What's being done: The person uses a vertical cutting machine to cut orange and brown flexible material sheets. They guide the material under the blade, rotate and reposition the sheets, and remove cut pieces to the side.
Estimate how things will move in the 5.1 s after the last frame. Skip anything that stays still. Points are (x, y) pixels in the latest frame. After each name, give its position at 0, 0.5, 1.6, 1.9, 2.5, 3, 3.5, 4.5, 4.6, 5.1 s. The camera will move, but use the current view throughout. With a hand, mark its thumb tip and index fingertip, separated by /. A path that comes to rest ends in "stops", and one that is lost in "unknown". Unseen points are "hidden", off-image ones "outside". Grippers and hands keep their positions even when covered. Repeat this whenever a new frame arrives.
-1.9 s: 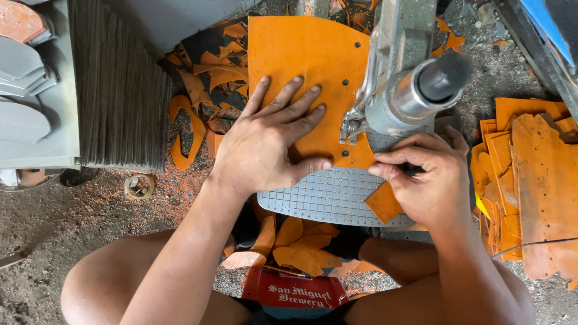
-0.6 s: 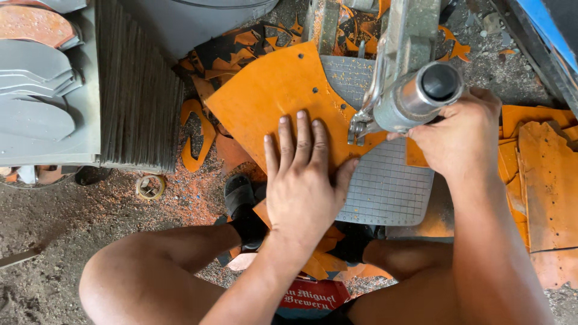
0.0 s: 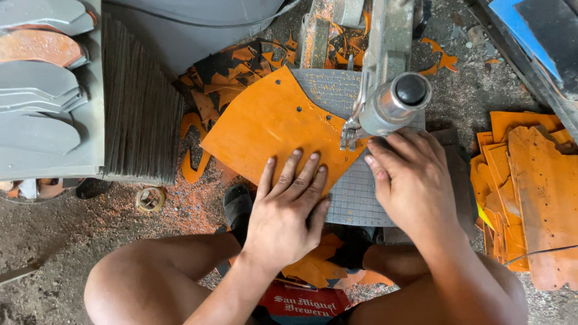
orange flexible sheet: (275, 135) (270, 137) (266, 116) (264, 114) (240, 169) (324, 229) (340, 230) (345, 224) (346, 224) (346, 216)
pointed orange offcut: hidden hidden hidden hidden (308, 25) outside hidden hidden hidden hidden
right hand: (371, 164)/(371, 145) (364, 163)/(368, 141) (367, 147)/(368, 145) (367, 141)/(366, 132) (378, 101)/(357, 61) (381, 204)/(368, 178) (365, 185)/(363, 155) (373, 171)/(367, 150) (374, 169)/(368, 149) (374, 158)/(370, 143)

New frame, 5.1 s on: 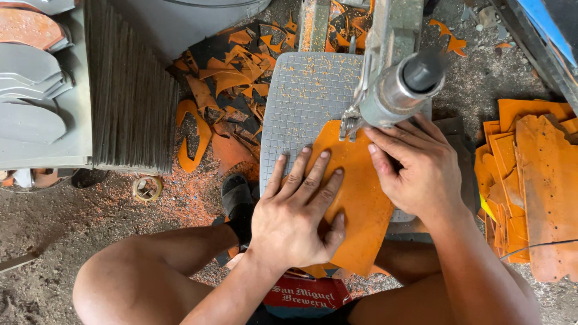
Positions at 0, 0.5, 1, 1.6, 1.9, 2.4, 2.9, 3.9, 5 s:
orange flexible sheet: (348, 194) (351, 185) (354, 178) (356, 164) (361, 159) (360, 155) (363, 153) (364, 142) (363, 122)
left hand: (338, 214)/(337, 170) (338, 205)/(338, 163) (339, 192)/(341, 153) (343, 176)/(351, 146) (349, 173)/(353, 144) (313, 212)/(302, 154) (322, 212)/(309, 153) (341, 204)/(318, 148) (345, 185)/(321, 128)
right hand: (372, 144)/(369, 131) (377, 137)/(374, 126) (383, 130)/(384, 123) (387, 110)/(389, 103) (385, 92)/(397, 85) (368, 230)/(390, 169) (378, 222)/(391, 171) (402, 207)/(399, 154) (405, 182)/(405, 139)

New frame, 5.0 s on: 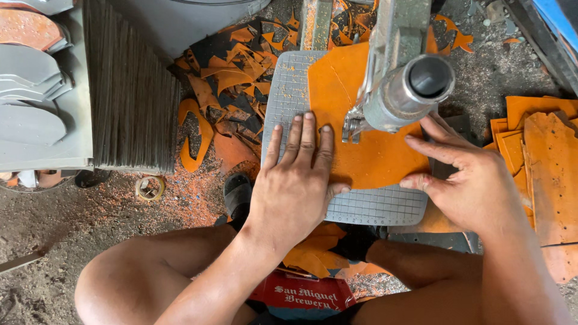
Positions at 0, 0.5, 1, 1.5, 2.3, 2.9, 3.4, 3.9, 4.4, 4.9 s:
orange flexible sheet: (366, 122) (362, 108) (354, 91) (341, 81) (327, 74) (317, 81) (311, 78) (303, 79) (298, 83) (299, 91)
left hand: (347, 186)/(323, 128) (349, 176)/(324, 119) (359, 164)/(318, 116) (364, 155)/(315, 113) (305, 155)/(312, 120) (311, 155)/(315, 119) (314, 155)/(315, 113) (317, 151)/(311, 107) (322, 152)/(309, 97) (299, 161)/(321, 105)
right hand: (407, 182)/(408, 139) (409, 170)/(409, 129) (415, 141)/(435, 105) (422, 117)/(436, 79) (403, 123)/(417, 106) (370, 147)/(377, 133) (371, 138)/(373, 132) (374, 131)/(373, 116) (372, 124)/(373, 106) (373, 117)/(372, 98)

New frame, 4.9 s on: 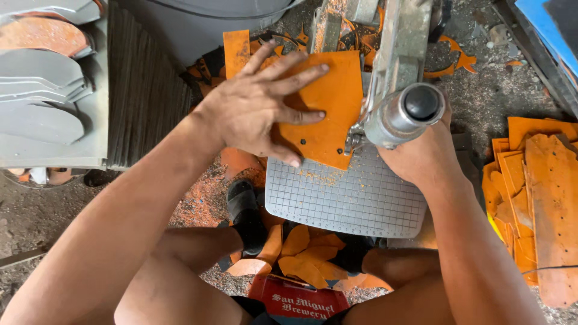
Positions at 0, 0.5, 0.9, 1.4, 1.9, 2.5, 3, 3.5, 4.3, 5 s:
orange flexible sheet: (307, 104) (288, 125) (283, 151) (287, 147) (288, 133) (291, 124) (285, 123) (341, 101) (384, 152) (387, 140)
left hand: (304, 169)/(327, 118) (321, 183)/(313, 132) (338, 192)/(315, 146) (337, 185)/(316, 140) (338, 172)/(317, 129) (338, 155)/(316, 113) (307, 141)/(298, 101) (311, 82)/(329, 42) (339, 216)/(338, 204) (334, 193)/(335, 179)
right hand: (376, 131)/(376, 112) (382, 159)/(383, 143) (362, 196)/(364, 166) (364, 188)/(362, 164) (363, 178)/(362, 154) (365, 163)/(368, 146) (320, 203)/(327, 155) (418, 180)/(424, 172) (394, 212)/(404, 171) (382, 201)/(404, 159)

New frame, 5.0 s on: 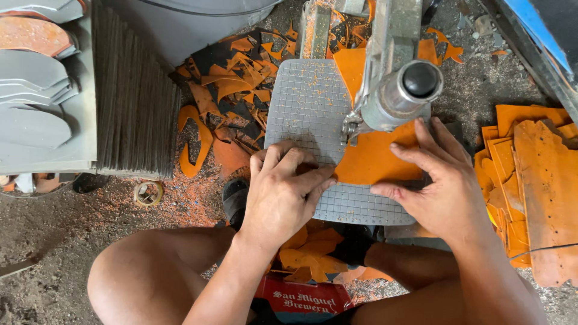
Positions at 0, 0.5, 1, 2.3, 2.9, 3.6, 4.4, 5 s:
orange flexible sheet: (379, 131) (379, 128) (378, 125) (398, 135) (400, 144) (402, 136) (426, 108) (353, 203)
left hand: (330, 185)/(331, 171) (331, 179)/(335, 169) (333, 173)/(325, 165) (329, 146)/(321, 130) (327, 133)/(333, 103) (329, 124)/(333, 87) (290, 48)/(271, 38) (319, 203)/(310, 166)
right hand: (376, 191)/(396, 149) (370, 184)/(397, 146) (367, 177)/(397, 140) (415, 186)/(409, 154) (392, 203)/(411, 175) (396, 182)/(409, 153) (387, 166)/(385, 105) (362, 245)/(360, 200)

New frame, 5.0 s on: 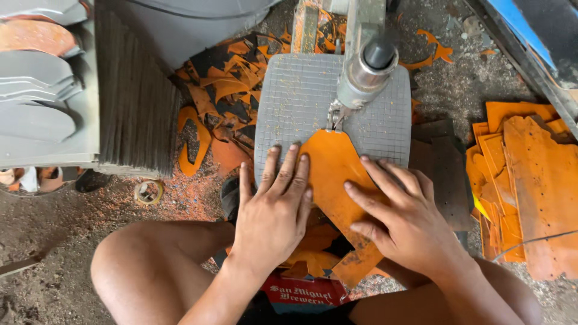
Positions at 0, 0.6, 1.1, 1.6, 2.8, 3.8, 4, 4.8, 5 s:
orange flexible sheet: (343, 190) (343, 190) (343, 186) (344, 181) (350, 169) (342, 157) (342, 151) (346, 150) (347, 147)
left hand: (311, 190)/(302, 155) (340, 206)/(306, 153) (346, 198)/(307, 148) (348, 188)/(310, 140) (349, 155)/(312, 110) (333, 159)/(306, 109) (354, 229)/(326, 184) (327, 219)/(315, 183) (328, 217)/(318, 180)
right hand: (352, 230)/(350, 187) (344, 246)/(349, 190) (344, 238)/(353, 188) (354, 215)/(357, 181) (353, 188)/(358, 157) (349, 167)/(359, 136) (348, 169)/(360, 135) (356, 217)/(362, 169) (356, 212)/(364, 167)

